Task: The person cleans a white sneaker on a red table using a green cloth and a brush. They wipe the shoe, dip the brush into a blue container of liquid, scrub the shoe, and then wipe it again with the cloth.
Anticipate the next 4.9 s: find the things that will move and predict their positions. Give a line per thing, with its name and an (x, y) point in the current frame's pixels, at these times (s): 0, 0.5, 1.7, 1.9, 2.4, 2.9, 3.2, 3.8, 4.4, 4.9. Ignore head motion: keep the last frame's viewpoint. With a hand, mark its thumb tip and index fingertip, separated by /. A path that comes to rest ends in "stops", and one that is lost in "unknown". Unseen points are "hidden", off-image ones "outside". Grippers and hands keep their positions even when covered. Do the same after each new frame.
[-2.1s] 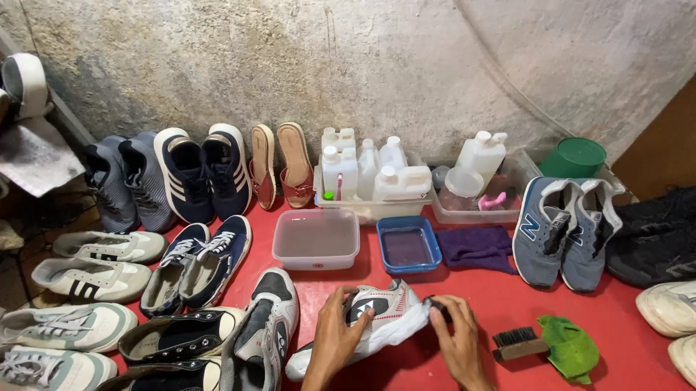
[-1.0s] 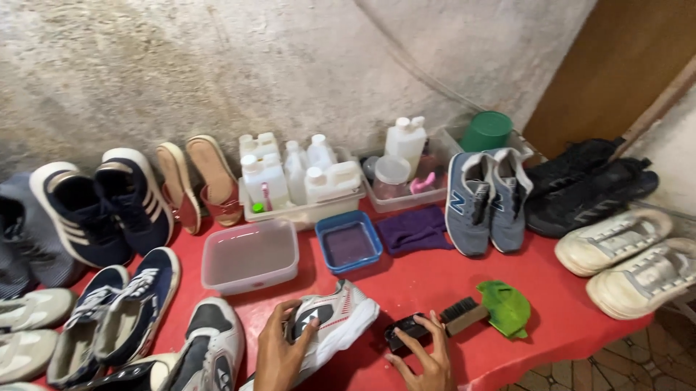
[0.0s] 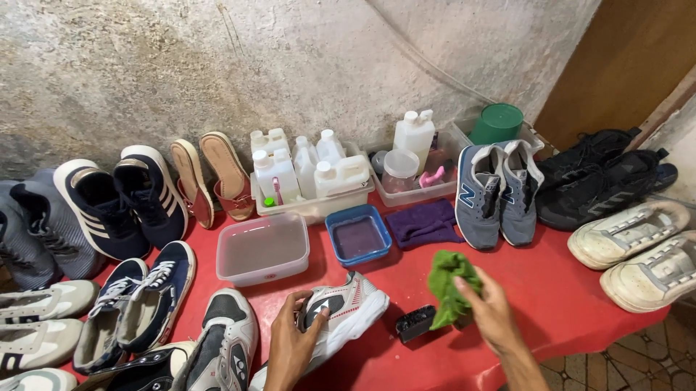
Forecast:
white and grey sneaker: (328, 324) (328, 326) (322, 325) (323, 328) (318, 329) (319, 328) (320, 326) (322, 327) (319, 329) (317, 332)
green cloth: (451, 287) (387, 294) (325, 372) (360, 366) (398, 305) (376, 298) (356, 325) (324, 362) (328, 354) (388, 311)
left hand: (326, 309)/(315, 297) (326, 310)/(314, 297) (287, 299)/(314, 293) (288, 298)/(314, 293) (290, 300)/(315, 297) (298, 296)/(314, 295) (294, 295)/(315, 295) (297, 299)/(316, 296) (300, 300)/(311, 308) (302, 303)/(313, 301)
right hand: (456, 281)/(452, 265) (385, 285)/(391, 273) outside/(325, 370) (375, 367)/(375, 342) (397, 307)/(401, 277) (374, 304)/(368, 285) (340, 339)/(340, 321) (323, 372)/(313, 360) (336, 364)/(317, 354) (399, 300)/(388, 283)

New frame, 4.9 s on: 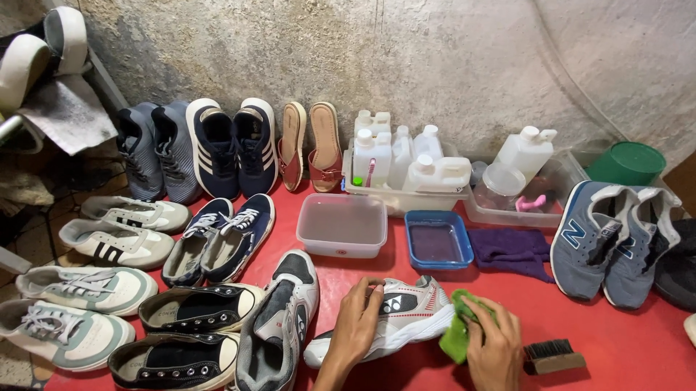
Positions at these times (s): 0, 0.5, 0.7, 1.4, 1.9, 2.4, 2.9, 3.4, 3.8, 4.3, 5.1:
green cloth: (460, 327) (393, 354) (426, 356) (436, 328) (434, 382) outside (489, 322) (394, 354) (484, 333) (378, 363) (392, 357)
left hand: (378, 287)/(386, 289) (377, 285)/(385, 291) (377, 287)/(384, 290) (380, 286)/(387, 292) (390, 294)/(385, 288) stops
right hand: (472, 320)/(465, 298) (386, 369)/(379, 351) (451, 341)/(455, 323) (447, 341)/(438, 315) (446, 376)/(451, 360) outside/(451, 361) (494, 332)/(486, 300) (382, 369)/(390, 338) (476, 331)/(484, 309) (381, 377)/(377, 358) (391, 372)/(388, 344)

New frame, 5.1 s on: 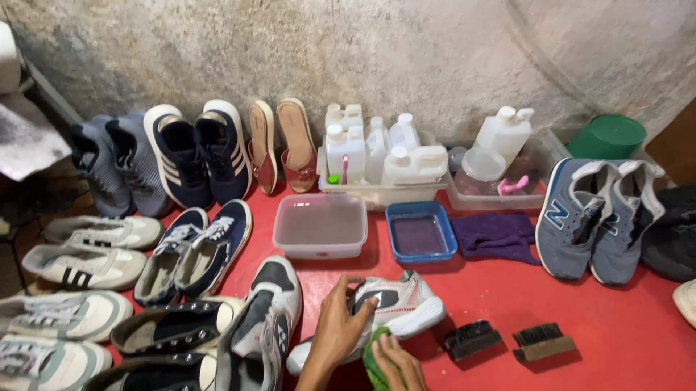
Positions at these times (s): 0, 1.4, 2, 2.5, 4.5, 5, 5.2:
white and grey sneaker: (374, 320) (372, 320) (370, 325) (375, 336) (373, 362) (372, 345) (371, 344)
green cloth: (377, 358) (378, 365) (610, 341) (612, 373) stops
left hand: (374, 298)/(366, 285) (369, 288)/(368, 282) (377, 301)/(364, 284) (381, 309)/(370, 290) (381, 344)/(365, 321) (381, 342)/(364, 312) (383, 344)/(364, 311)
right hand: (377, 374)/(373, 345) outside/(370, 351) (604, 331)/(630, 325) (575, 347)/(608, 327) (430, 325)/(401, 298) (443, 360)/(480, 322) (445, 361)/(474, 325)

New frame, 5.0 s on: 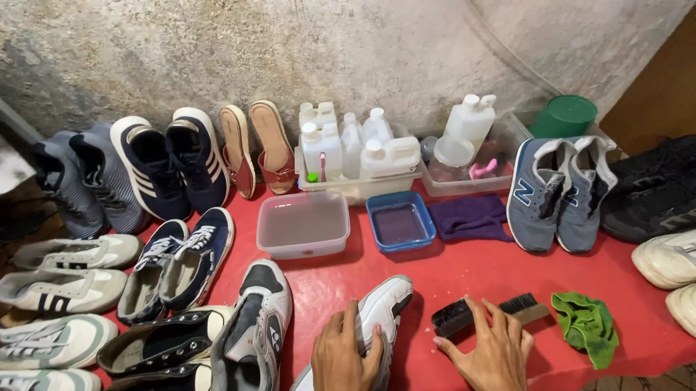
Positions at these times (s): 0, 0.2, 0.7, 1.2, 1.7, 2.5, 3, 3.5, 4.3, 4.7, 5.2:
white and grey sneaker: (368, 331) (367, 331) (370, 330) (373, 325) (374, 323) (370, 326) (369, 329) (362, 335) (353, 351) (356, 342) (356, 343)
black shoe brush: (454, 318) (451, 318) (409, 230) (396, 220) (405, 216) (415, 226) (433, 241) (398, 294) (356, 314) (372, 295) (368, 303)
left hand: (376, 327)/(357, 301) (378, 329)/(357, 300) (379, 332)/(356, 302) (381, 331)/(357, 301) (381, 330)/(357, 301) (379, 331)/(350, 301) (376, 330)/(346, 304) (380, 336)/(347, 325) (373, 339)/(347, 335) (376, 336)/(344, 337) (376, 342)/(346, 331)
right hand: (436, 338)/(467, 298) (438, 338)/(461, 301) (406, 249)/(415, 210) (394, 235)/(395, 203) (398, 226)/(408, 204) (405, 237)/(423, 220) (414, 256)/(431, 233) (385, 308)/(396, 279) (358, 329)/(355, 306) (367, 315)/(364, 293) (362, 316)/(363, 296)

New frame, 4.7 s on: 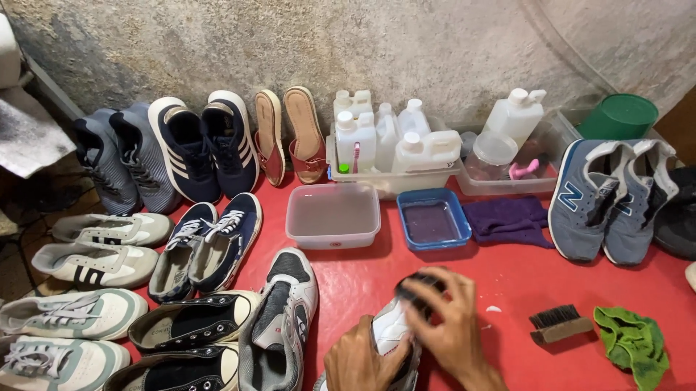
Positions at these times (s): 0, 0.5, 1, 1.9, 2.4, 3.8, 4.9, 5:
black shoe brush: (420, 293) (412, 301) (423, 297) (440, 284) (423, 289) (425, 290) (405, 306) (401, 312)
left hand: (405, 335)/(371, 332) (404, 341)/(372, 327) (405, 338)/(370, 330) (408, 336)/(369, 326) (408, 336)/(368, 325) (409, 338)/(373, 332) (399, 342)/(353, 293) (394, 342)/(353, 293)
right hand: (401, 312)/(400, 290) (396, 313)/(399, 293) (413, 304)/(416, 284) (424, 294)/(426, 276) (411, 294)/(411, 276) (400, 305)/(400, 285) (386, 321)/(388, 301) (385, 329)/(386, 308)

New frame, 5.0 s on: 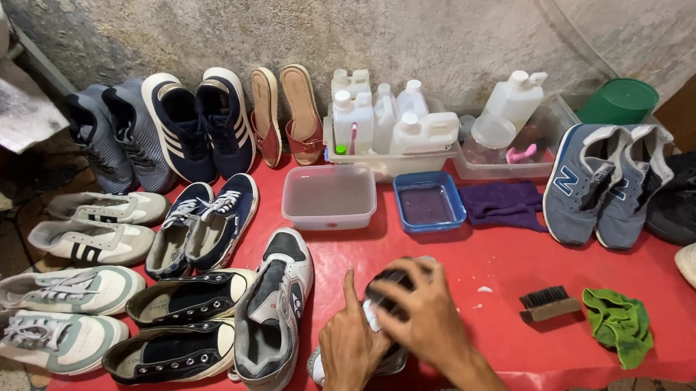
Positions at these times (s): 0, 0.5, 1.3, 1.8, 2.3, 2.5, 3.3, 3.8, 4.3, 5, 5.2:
black shoe brush: (393, 288) (391, 292) (385, 294) (379, 287) (398, 275) (399, 272) (396, 274) (395, 274) (409, 274) (400, 287) (416, 272)
left hand: (386, 318)/(346, 271) (385, 320)/(347, 270) (371, 328)/(352, 275) (379, 324)/(343, 275) (382, 322)/(342, 273) (391, 325)/(341, 274) (388, 323)/(341, 273) (386, 325)/(341, 274) (394, 319)/(342, 273) (396, 321)/(365, 308) (398, 320)/(364, 307)
right hand: (377, 304)/(378, 284) (374, 308)/(373, 289) (368, 312)/(367, 292) (360, 306)/(362, 288) (370, 297)/(373, 277) (373, 298)/(372, 280) (370, 299)/(371, 280) (372, 301)/(370, 283) (385, 298)/(386, 276) (388, 305)/(386, 285) (395, 291)/(395, 271)

